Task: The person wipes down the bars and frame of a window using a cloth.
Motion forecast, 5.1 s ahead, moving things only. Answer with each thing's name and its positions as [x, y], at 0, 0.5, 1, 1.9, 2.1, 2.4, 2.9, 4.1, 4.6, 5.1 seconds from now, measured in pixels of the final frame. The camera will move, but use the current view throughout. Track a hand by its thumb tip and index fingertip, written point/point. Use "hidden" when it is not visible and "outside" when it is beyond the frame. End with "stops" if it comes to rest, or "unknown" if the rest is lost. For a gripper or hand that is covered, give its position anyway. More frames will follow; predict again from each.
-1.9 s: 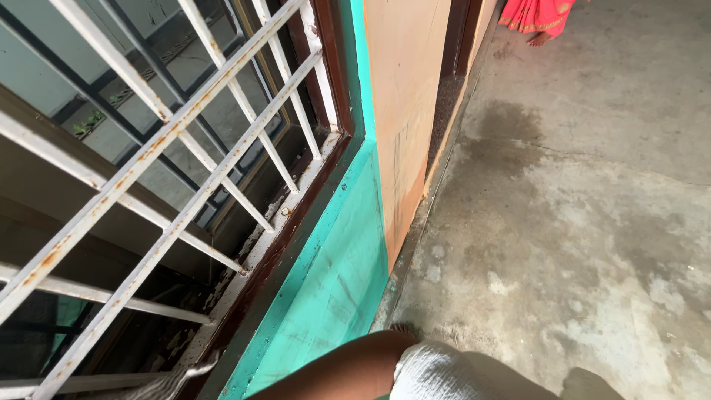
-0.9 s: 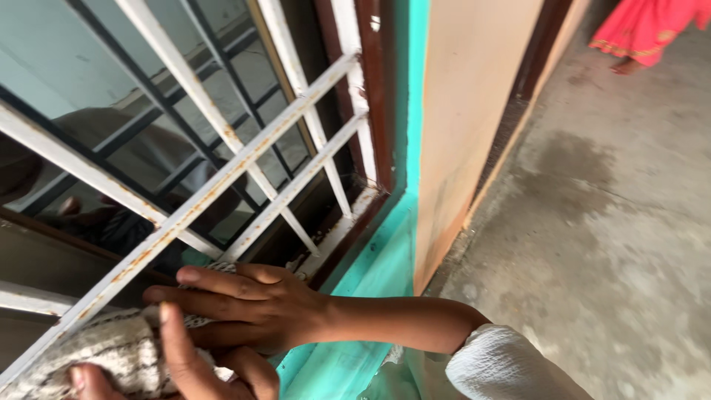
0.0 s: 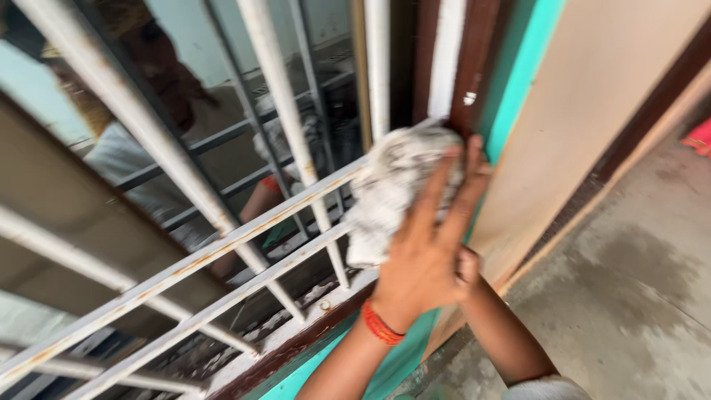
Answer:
white striped cloth: [398, 187] [444, 155] [409, 177] [191, 323] [151, 350] [85, 396] outside outside [244, 320] [373, 206]
left hand: [464, 248]/[484, 174] [486, 227]/[501, 156] [390, 242]/[399, 191] [217, 368]/[181, 357] [102, 390]/outside outside outside [188, 393]/[125, 383] [317, 313]/[286, 289] [403, 215]/[423, 175]
right hand: [434, 220]/[452, 178] [500, 212]/[504, 187] [418, 211]/[439, 176] [175, 375]/[178, 353] outside outside outside [160, 378]/[152, 395] [295, 309]/[297, 296] [440, 193]/[427, 169]

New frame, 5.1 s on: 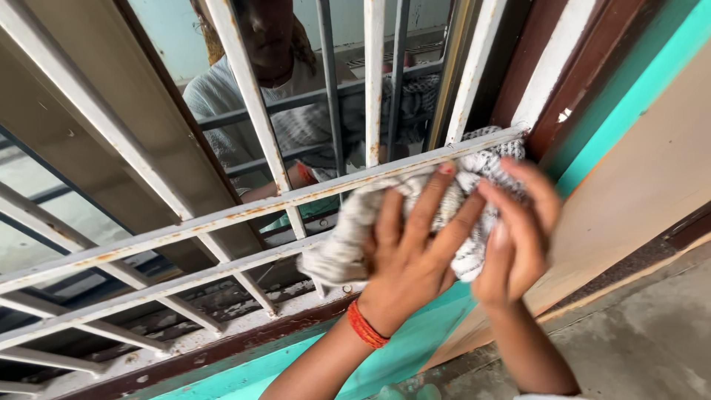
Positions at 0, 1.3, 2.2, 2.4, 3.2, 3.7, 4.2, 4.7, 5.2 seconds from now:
white striped cloth: [417, 211] [287, 259] outside outside [156, 300] [300, 259] [482, 232] [426, 275] [406, 273]
left hand: [446, 229]/[479, 193] [275, 287]/[223, 263] outside outside [201, 339]/[200, 288] [345, 298]/[370, 262] [511, 281]/[570, 260] [456, 332]/[480, 302] [415, 328]/[431, 293]
right hand: [493, 216]/[484, 188] [260, 295]/[260, 276] outside outside [222, 286]/[231, 264] [355, 259]/[356, 240] [467, 255]/[516, 218] [457, 307]/[470, 270] [425, 308]/[428, 264]

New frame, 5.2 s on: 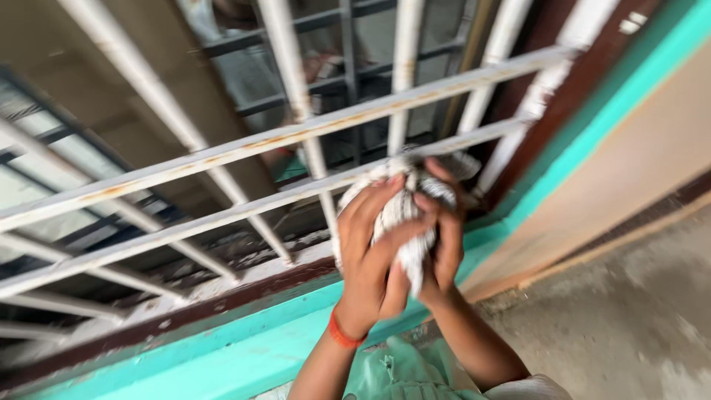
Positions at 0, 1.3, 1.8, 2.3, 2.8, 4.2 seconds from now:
white striped cloth: [400, 211] [316, 264] [286, 256] [243, 267] [224, 268] [78, 339]
left hand: [410, 263]/[426, 228] [305, 297]/[307, 276] [282, 289]/[272, 279] [240, 319]/[224, 312] [231, 300]/[214, 290] [83, 364]/[56, 365]
right hand: [419, 244]/[421, 204] [327, 278]/[329, 257] [304, 263]/[299, 251] [280, 290]/[277, 261] [261, 288]/[252, 253] [142, 374]/[119, 325]

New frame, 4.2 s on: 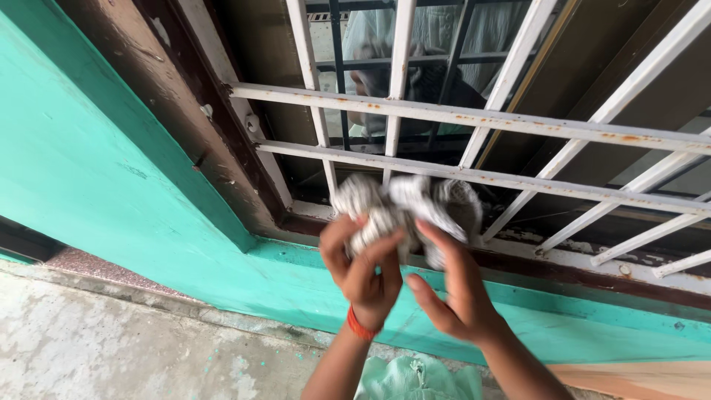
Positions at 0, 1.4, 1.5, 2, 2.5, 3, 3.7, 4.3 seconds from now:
white striped cloth: [400, 213] [341, 206] [337, 217] [318, 203] [298, 267] [381, 256] [550, 306] [685, 346]
left hand: [393, 234]/[401, 225] [340, 226]/[336, 203] [334, 234]/[331, 210] [348, 222]/[347, 204] [308, 280]/[294, 264] [378, 282]/[377, 246] [575, 344]/[591, 310] [682, 386]/outside
right hand: [416, 268]/[425, 221] [319, 267]/[349, 200] [317, 272]/[349, 208] [297, 283]/[340, 207] [299, 295]/[325, 263] [401, 290]/[388, 256] [586, 337]/[596, 319] outside

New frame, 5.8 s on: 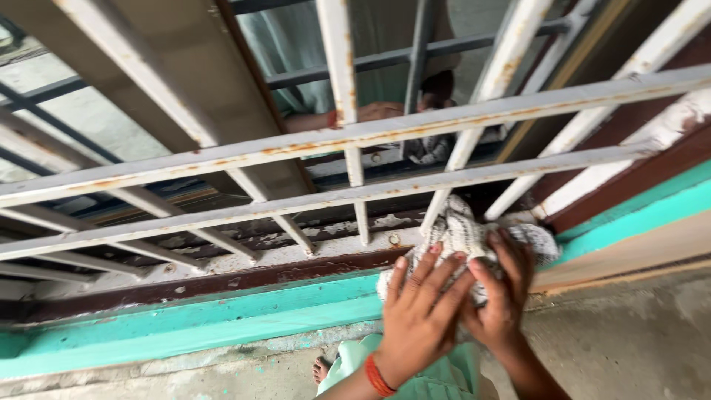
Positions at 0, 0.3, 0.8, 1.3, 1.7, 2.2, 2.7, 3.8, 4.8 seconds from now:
white striped cloth: [467, 247] [463, 249] [424, 252] [379, 263] [347, 269] [241, 297] [182, 308] [137, 300] [262, 292]
left hand: [457, 299]/[475, 265] [469, 291]/[485, 255] [436, 286]/[441, 264] [375, 300]/[379, 282] [342, 307]/[350, 284] [234, 327]/[228, 315] [166, 349]/[155, 338] [153, 342]/[124, 326] [283, 352]/[265, 310]
right hand: [461, 284]/[479, 259] [475, 269]/[490, 245] [448, 281]/[443, 249] [400, 293]/[383, 270] [377, 291]/[357, 269] [278, 315]/[249, 300] [203, 335]/[164, 322] [119, 351]/[100, 315] [268, 319]/[267, 294]

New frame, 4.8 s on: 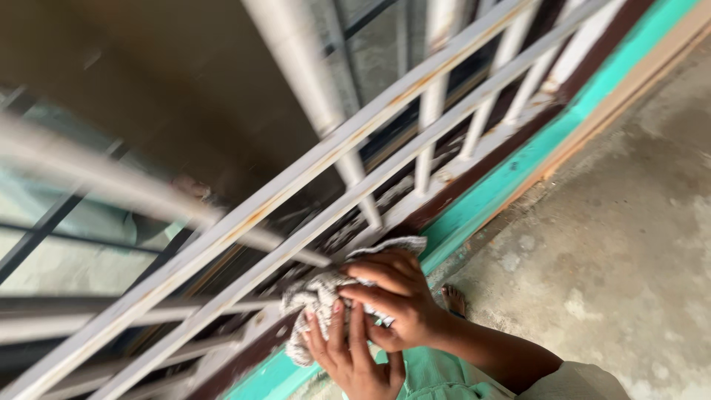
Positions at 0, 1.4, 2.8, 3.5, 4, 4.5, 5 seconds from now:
white striped cloth: [339, 291] [473, 166] [432, 210] [441, 224] [286, 349] outside outside
left hand: [384, 334]/[352, 305] [507, 230]/[510, 164] [440, 279]/[448, 226] [441, 281]/[449, 242] [306, 368]/[290, 370] outside outside
right hand: [359, 312]/[348, 288] [500, 151]/[497, 141] [455, 216]/[444, 201] [458, 231]/[451, 218] [307, 377]/[272, 365] outside outside

